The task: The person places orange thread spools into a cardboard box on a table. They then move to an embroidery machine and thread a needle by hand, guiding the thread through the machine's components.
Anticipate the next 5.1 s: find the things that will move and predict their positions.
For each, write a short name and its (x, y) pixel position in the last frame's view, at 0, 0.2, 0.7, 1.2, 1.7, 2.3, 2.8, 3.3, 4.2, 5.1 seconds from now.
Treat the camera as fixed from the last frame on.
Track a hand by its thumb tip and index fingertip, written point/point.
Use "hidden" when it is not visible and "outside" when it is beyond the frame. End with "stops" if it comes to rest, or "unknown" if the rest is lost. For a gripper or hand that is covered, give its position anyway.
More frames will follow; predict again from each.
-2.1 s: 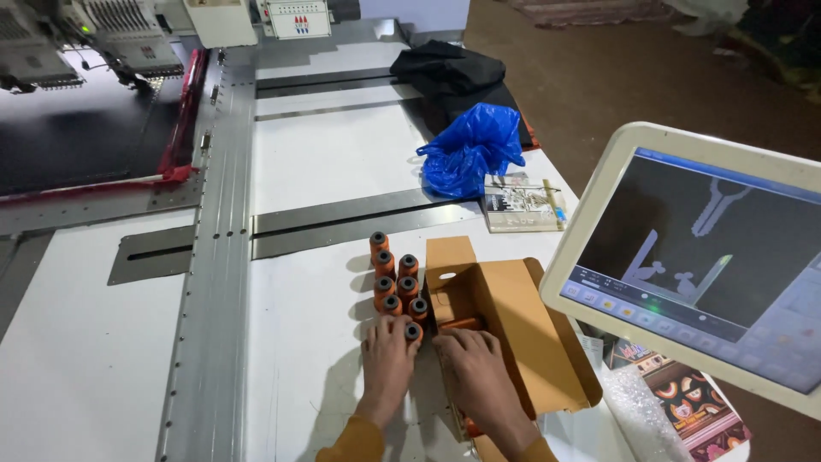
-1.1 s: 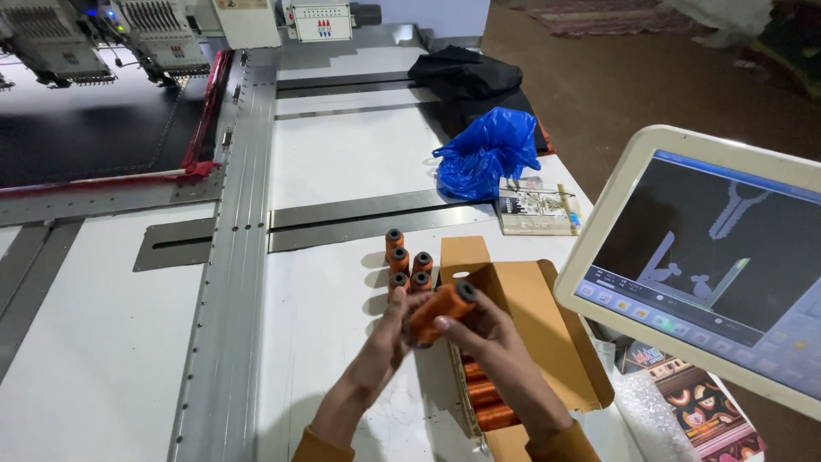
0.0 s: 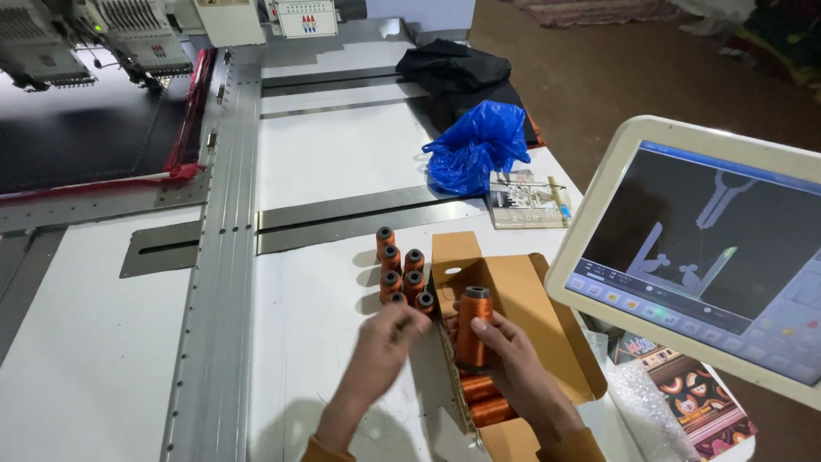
orange thread spool: (473, 327) (471, 329) (471, 339) (520, 399) (520, 378) (475, 244) (356, 262) (379, 281) (344, 327) (292, 337)
brown cardboard box: (500, 341) (500, 341) (500, 341) (505, 341) (500, 314) (430, 185) (270, 255) (311, 290) (314, 312) (342, 308)
left hand: (422, 323)/(427, 327) (432, 341)/(449, 341) (437, 347)/(457, 331) (453, 270)/(449, 250) (432, 245)/(435, 248) (346, 150)/(350, 154) (161, 271)/(156, 279) (229, 313)/(228, 321) (292, 336)/(293, 329) (254, 353)/(244, 344)
right hand: (477, 325)/(456, 313) (469, 325)/(451, 317) (465, 330)/(451, 325) (506, 420)/(531, 406) (502, 389)/(534, 384) (466, 261)/(487, 238) (354, 287)/(357, 254) (391, 297)/(391, 277) (344, 352)/(340, 313) (281, 348)/(312, 326)

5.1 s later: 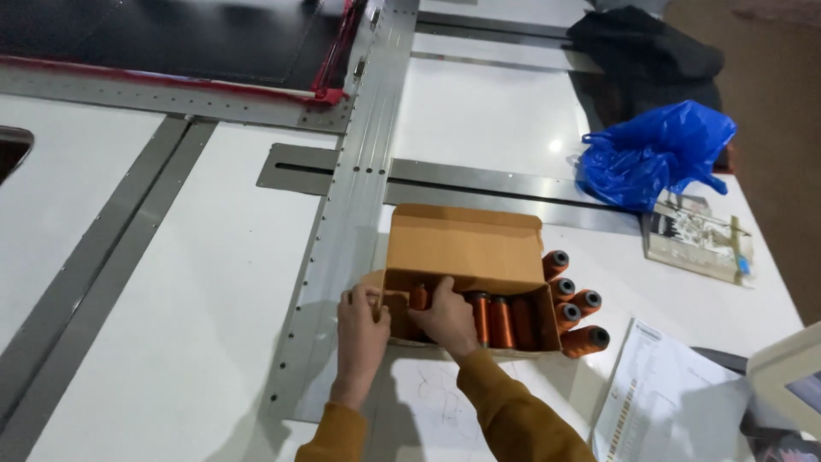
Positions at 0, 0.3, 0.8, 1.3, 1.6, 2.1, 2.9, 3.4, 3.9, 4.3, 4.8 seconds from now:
orange thread spool: (419, 304) (417, 306) (409, 314) (406, 314) (413, 333) (362, 358) hidden hidden hidden hidden hidden
brown cardboard box: (464, 287) (466, 288) (460, 272) (460, 272) (460, 272) (460, 272) (460, 272) (460, 272) (460, 272) hidden hidden
left hand: (382, 308)/(375, 296) (378, 309)/(377, 295) (377, 308)/(373, 296) (409, 307)/(400, 301) (429, 343)/(421, 319) (184, 459)/(178, 424) outside outside outside outside outside
right hand: (406, 311)/(437, 298) (422, 309)/(435, 297) (425, 321)/(447, 312) (579, 348)/(583, 342) (539, 352)/(539, 334) (308, 420)/(308, 394) outside outside outside outside (41, 16)/(54, 14)

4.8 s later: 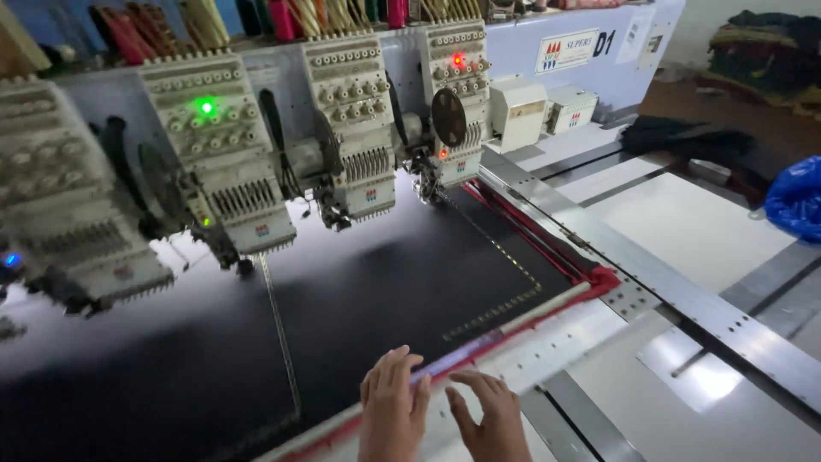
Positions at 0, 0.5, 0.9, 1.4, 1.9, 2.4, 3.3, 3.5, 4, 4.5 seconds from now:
left hand: (427, 376)/(421, 359) (415, 267)/(413, 259) (433, 230)/(431, 222) (437, 215)/(436, 216) (439, 211)/(436, 215) (438, 211)/(437, 215) (445, 201)/(447, 201) (449, 201)/(448, 201) (447, 222)/(451, 222) (438, 205)/(438, 206)
right hand: (452, 390)/(448, 377) (430, 260)/(430, 258) (447, 214)/(447, 211) (442, 199)/(451, 201) (443, 196)/(454, 197) (444, 197)/(455, 197) (449, 204)/(445, 206) (450, 212)/(447, 212) (446, 201)/(446, 203) (445, 207)/(443, 209)

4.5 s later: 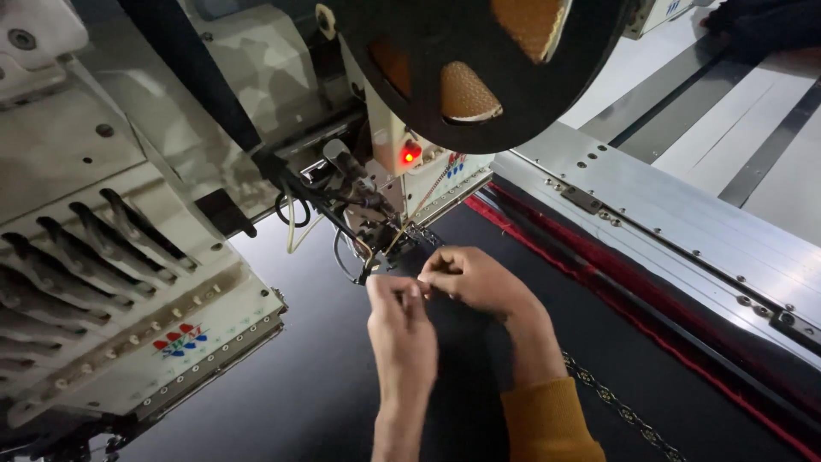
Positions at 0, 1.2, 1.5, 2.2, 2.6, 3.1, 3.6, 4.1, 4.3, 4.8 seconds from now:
thin embroidery thread: (422, 281) (422, 271) (448, 290) (424, 298) (420, 275) (424, 272) (421, 276) (411, 276) (417, 277) (414, 290)
left hand: (410, 288)/(411, 291) (412, 303)/(423, 309) (430, 267)/(441, 261) (424, 301)/(425, 300) (408, 282)/(416, 282) (416, 266)/(427, 303) (412, 280)/(416, 278) (388, 260)/(398, 292) (408, 261)/(413, 310) (399, 266)/(405, 267)
right hand: (428, 280)/(422, 285) (423, 263)/(423, 265) (480, 326)/(468, 333) (414, 290)/(431, 329) (433, 276)/(425, 275) (435, 277)/(424, 274) (428, 280)/(424, 276) (431, 279)/(423, 278) (425, 285)/(423, 282) (426, 305)/(422, 308)

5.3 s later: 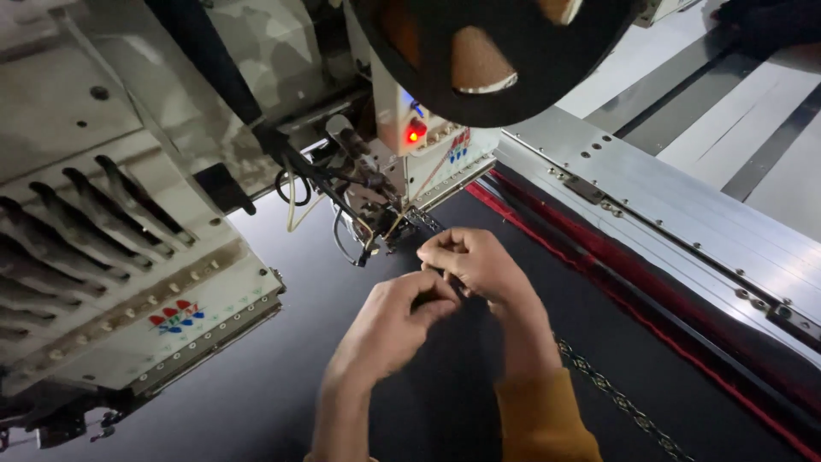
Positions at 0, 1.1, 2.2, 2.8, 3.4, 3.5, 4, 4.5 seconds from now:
thin embroidery thread: (428, 267) (426, 255) (421, 278) (413, 258) (422, 260) stops
left hand: (449, 307)/(456, 309) (419, 292)/(431, 296) (421, 279)/(426, 277) (394, 242)/(405, 273) (412, 263)/(418, 262) (415, 264)/(415, 260) (406, 245)/(416, 287) (414, 265)/(415, 272)
right hand: (422, 253)/(424, 260) (428, 245)/(429, 243) (417, 278)/(414, 299) (431, 262)/(421, 254) (430, 260)/(423, 255) (430, 264)/(424, 256) (436, 269)/(430, 263) (433, 267)/(428, 262)

